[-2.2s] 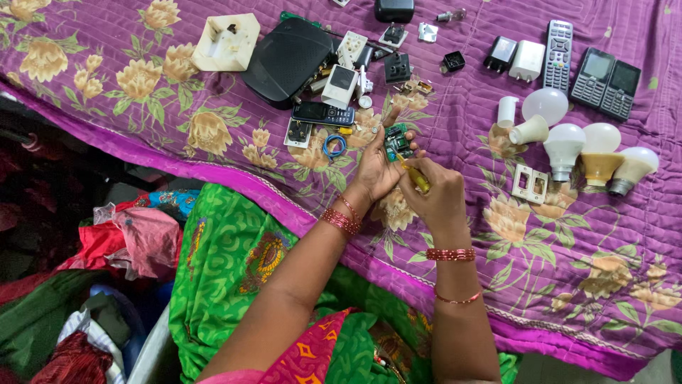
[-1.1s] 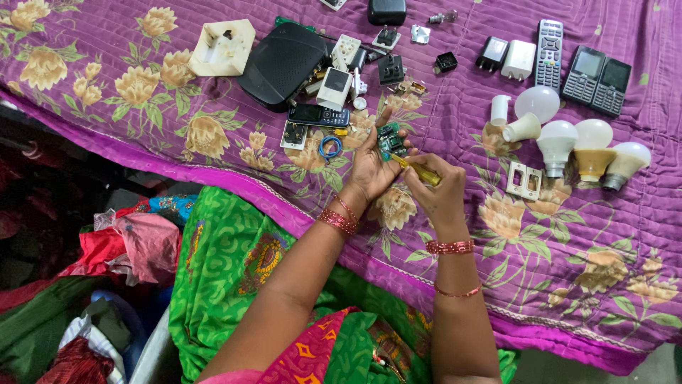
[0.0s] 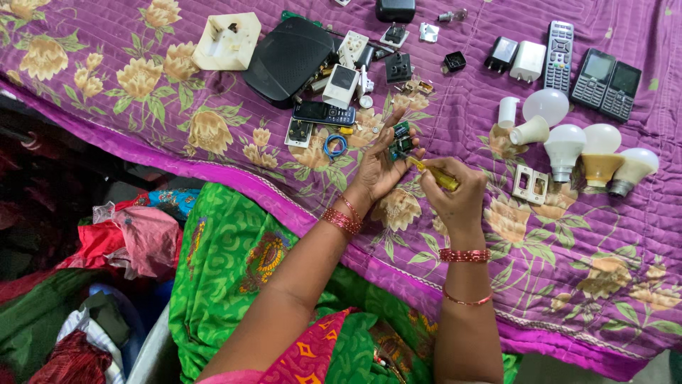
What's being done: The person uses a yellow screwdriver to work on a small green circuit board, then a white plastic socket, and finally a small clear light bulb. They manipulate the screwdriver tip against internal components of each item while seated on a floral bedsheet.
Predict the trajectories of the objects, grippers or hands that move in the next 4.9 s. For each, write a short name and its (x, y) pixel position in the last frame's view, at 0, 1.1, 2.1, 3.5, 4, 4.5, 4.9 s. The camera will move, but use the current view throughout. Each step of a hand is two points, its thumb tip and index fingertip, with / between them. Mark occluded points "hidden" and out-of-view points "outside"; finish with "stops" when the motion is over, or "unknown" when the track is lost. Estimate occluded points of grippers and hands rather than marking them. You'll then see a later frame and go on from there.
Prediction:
yellow screwdriver: (432, 172) (474, 156) (469, 158) (441, 172) (452, 165) (444, 161) (431, 165)
small green circuit board: (401, 141) (402, 145) (415, 138) (409, 137) (407, 137) (387, 138) (393, 144)
left hand: (390, 130)/(402, 108) (392, 130)/(407, 112) (425, 150)/(411, 109) (383, 126)/(402, 109) (404, 134)/(403, 108) (381, 123)/(406, 113) (383, 123)/(413, 115)
right hand: (428, 171)/(427, 160) (477, 151)/(473, 146) (468, 154)/(466, 150) (438, 170)/(433, 163) (452, 162)/(447, 157) (445, 160)/(442, 154) (431, 165)/(431, 157)

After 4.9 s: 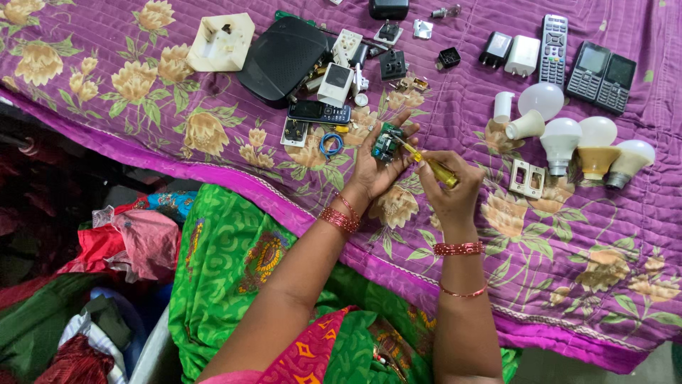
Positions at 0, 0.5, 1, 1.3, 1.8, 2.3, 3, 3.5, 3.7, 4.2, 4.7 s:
yellow screwdriver: (426, 162) (411, 170) (407, 172) (408, 173) (406, 173) stops
right hand: (425, 162)/(425, 154) (408, 168)/(409, 156) (402, 175)/(404, 161) (404, 176)/(405, 163) (400, 177)/(403, 164) (401, 177)/(401, 165) stops

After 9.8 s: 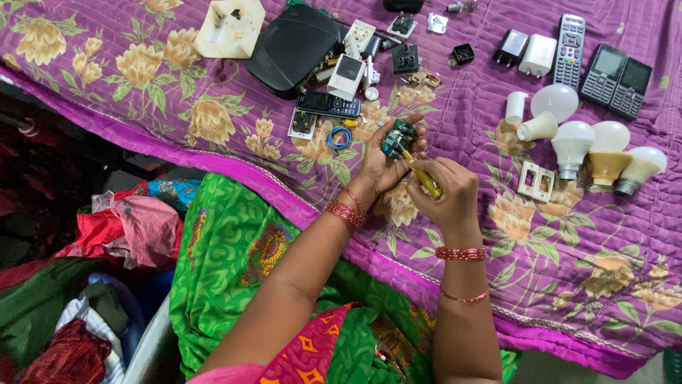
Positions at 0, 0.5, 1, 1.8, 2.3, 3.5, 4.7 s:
yellow screwdriver: (420, 174) (417, 170) (428, 161) (458, 154) (440, 158) (434, 158) (425, 162)
left hand: (392, 118)/(422, 115) (393, 118)/(422, 117) (374, 113)/(419, 117) (360, 110)/(418, 103) (383, 112)/(419, 103) (389, 114)/(416, 121) (377, 110)/(424, 122)
right hand: (415, 174)/(416, 163) (411, 170)/(411, 158) (423, 159)/(427, 149) (453, 155)/(462, 147) (435, 162)/(441, 150) (431, 160)/(437, 151) (421, 165)/(425, 155)

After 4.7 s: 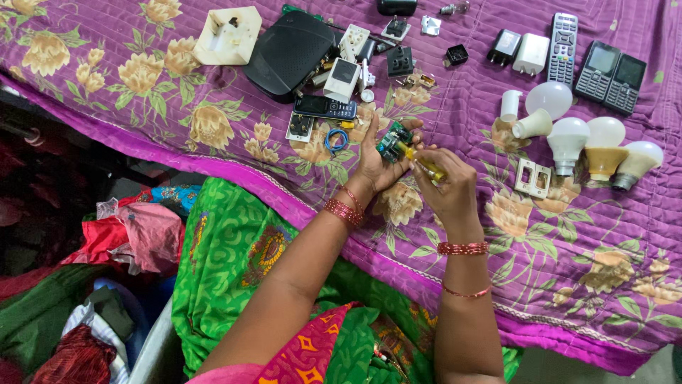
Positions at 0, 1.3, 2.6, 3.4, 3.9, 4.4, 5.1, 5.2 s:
yellow screwdriver: (420, 161) (503, 138) (568, 158) (543, 159) (482, 154) (452, 152) (473, 139) (477, 137)
small green circuit board: (394, 142) (466, 150) (526, 178) stops
white plastic socket plate: (354, 41) (354, 41) (354, 41) (354, 41) (354, 41) (354, 41) (367, 45) (367, 48)
small cream switch rocker: (427, 80) (427, 80) (427, 80) (392, 99) stops
left hand: (373, 111)/(419, 122) (382, 133)/(389, 136) (412, 143)/(398, 112) (402, 124)/(397, 126) (443, 86)/(451, 74) (408, 153)/(414, 148) (374, 43)/(367, 23) (375, 52)/(364, 26)
right hand: (416, 164)/(419, 154) (465, 168)/(488, 141) (549, 166)/(554, 156) (527, 163)/(529, 155) (468, 150)/(467, 139) (459, 153)/(448, 147) (494, 137)/(482, 135) (497, 136)/(486, 135)

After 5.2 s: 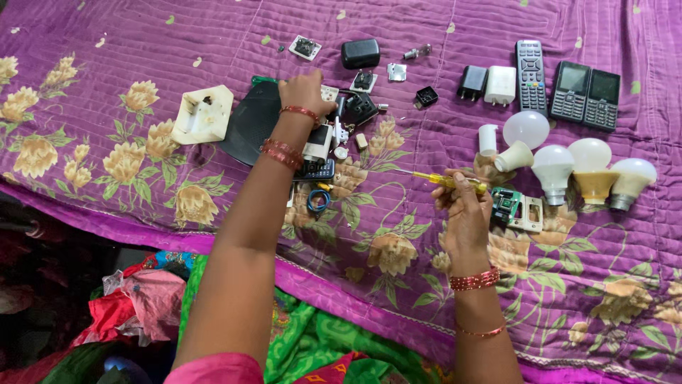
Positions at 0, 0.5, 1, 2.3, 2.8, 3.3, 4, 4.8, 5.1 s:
yellow screwdriver: (441, 179) (448, 184) (392, 220) (433, 198) (445, 206) (443, 208) (419, 201) (403, 214) (410, 209)
white plastic socket plate: (327, 97) (354, 143) (355, 189) (382, 199) (376, 189) (385, 177) stops
left hand: (333, 102)/(318, 80) (345, 148)/(356, 130) (343, 191)/(355, 171) (369, 213)/(373, 193) (369, 200)/(362, 204) (380, 197)/(374, 173) stops
right hand: (460, 176)/(450, 175) (458, 184)/(455, 179) (390, 225)/(392, 217) (391, 210)/(401, 212) (428, 202)/(426, 188) (440, 206)/(437, 195) (416, 207)/(418, 198) (404, 219)/(403, 209) (411, 212)/(411, 205)

